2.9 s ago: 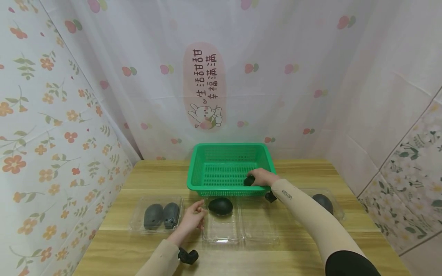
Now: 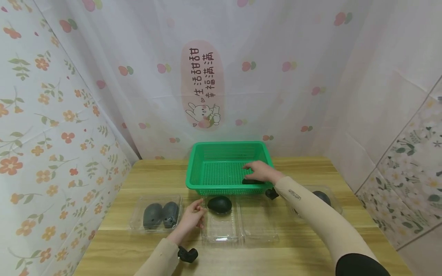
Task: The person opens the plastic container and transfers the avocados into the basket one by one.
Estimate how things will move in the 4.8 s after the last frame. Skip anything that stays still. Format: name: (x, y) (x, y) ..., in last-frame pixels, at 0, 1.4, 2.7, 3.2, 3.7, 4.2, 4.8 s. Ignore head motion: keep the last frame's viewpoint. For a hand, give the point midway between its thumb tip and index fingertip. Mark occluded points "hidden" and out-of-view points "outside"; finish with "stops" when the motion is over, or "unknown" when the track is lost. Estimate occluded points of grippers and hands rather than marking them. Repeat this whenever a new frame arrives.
dark avocado: (220, 205) (219, 206) (218, 210) (218, 214) (218, 214) (218, 211) (220, 209)
right hand: (245, 174) (218, 210) (217, 214) (217, 218) (217, 218) (218, 216) (220, 213)

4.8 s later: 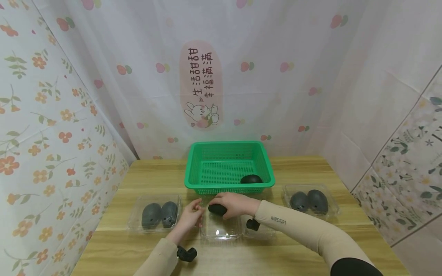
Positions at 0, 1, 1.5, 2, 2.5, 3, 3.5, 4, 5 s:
dark avocado: (219, 209) (222, 204) (224, 201) (226, 197) (229, 185) (233, 174) (238, 165) (243, 160) (247, 159)
right hand: (219, 212) (222, 208) (224, 204) (226, 200) (229, 189) (232, 177) (237, 168) (242, 163) (246, 161)

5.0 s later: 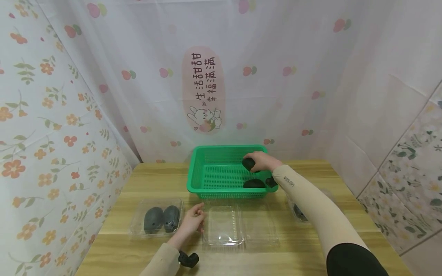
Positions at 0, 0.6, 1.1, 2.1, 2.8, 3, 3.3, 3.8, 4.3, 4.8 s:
dark avocado: (250, 163) (250, 165) (251, 166) (252, 167) (249, 165) (249, 165) (249, 166) (250, 167) (251, 171) (252, 173)

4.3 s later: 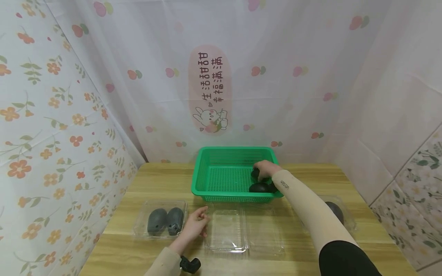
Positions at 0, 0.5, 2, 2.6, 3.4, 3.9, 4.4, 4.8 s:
clear plastic clamshell container: (246, 231) (246, 231) (246, 231) (245, 232) (245, 237) (245, 247) (230, 235) (209, 205)
left hand: (211, 213) (212, 213) (212, 214) (212, 218) (212, 221) (208, 225) (192, 215) (172, 196)
right hand: (258, 174) (259, 175) (303, 187) (314, 204) stops

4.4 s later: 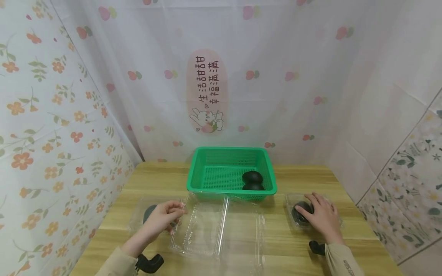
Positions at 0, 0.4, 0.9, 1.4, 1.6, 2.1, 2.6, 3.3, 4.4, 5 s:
clear plastic clamshell container: (222, 228) (203, 200) (175, 169) (154, 155) (153, 154) (150, 163) (146, 166) (158, 176) (162, 182) (162, 182)
left hand: (186, 209) (168, 191) (143, 171) (127, 166) (122, 167) (118, 168) (118, 168) (140, 165) unknown

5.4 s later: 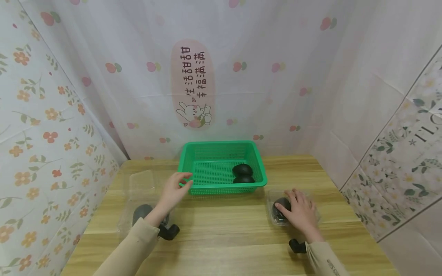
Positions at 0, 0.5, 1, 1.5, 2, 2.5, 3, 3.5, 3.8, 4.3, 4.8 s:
clear plastic container with two avocados: (292, 208) (284, 212) (276, 215) (272, 216) (267, 216) (256, 214) (245, 215) (231, 215) (226, 215) stops
left hand: (195, 179) (225, 202) (245, 215) (250, 214) (248, 214) (238, 213) (225, 214) (212, 213) (206, 213) stops
right hand: (284, 199) (276, 202) (268, 205) (262, 207) (259, 208) (254, 209) (242, 214) (226, 217) (219, 221) stops

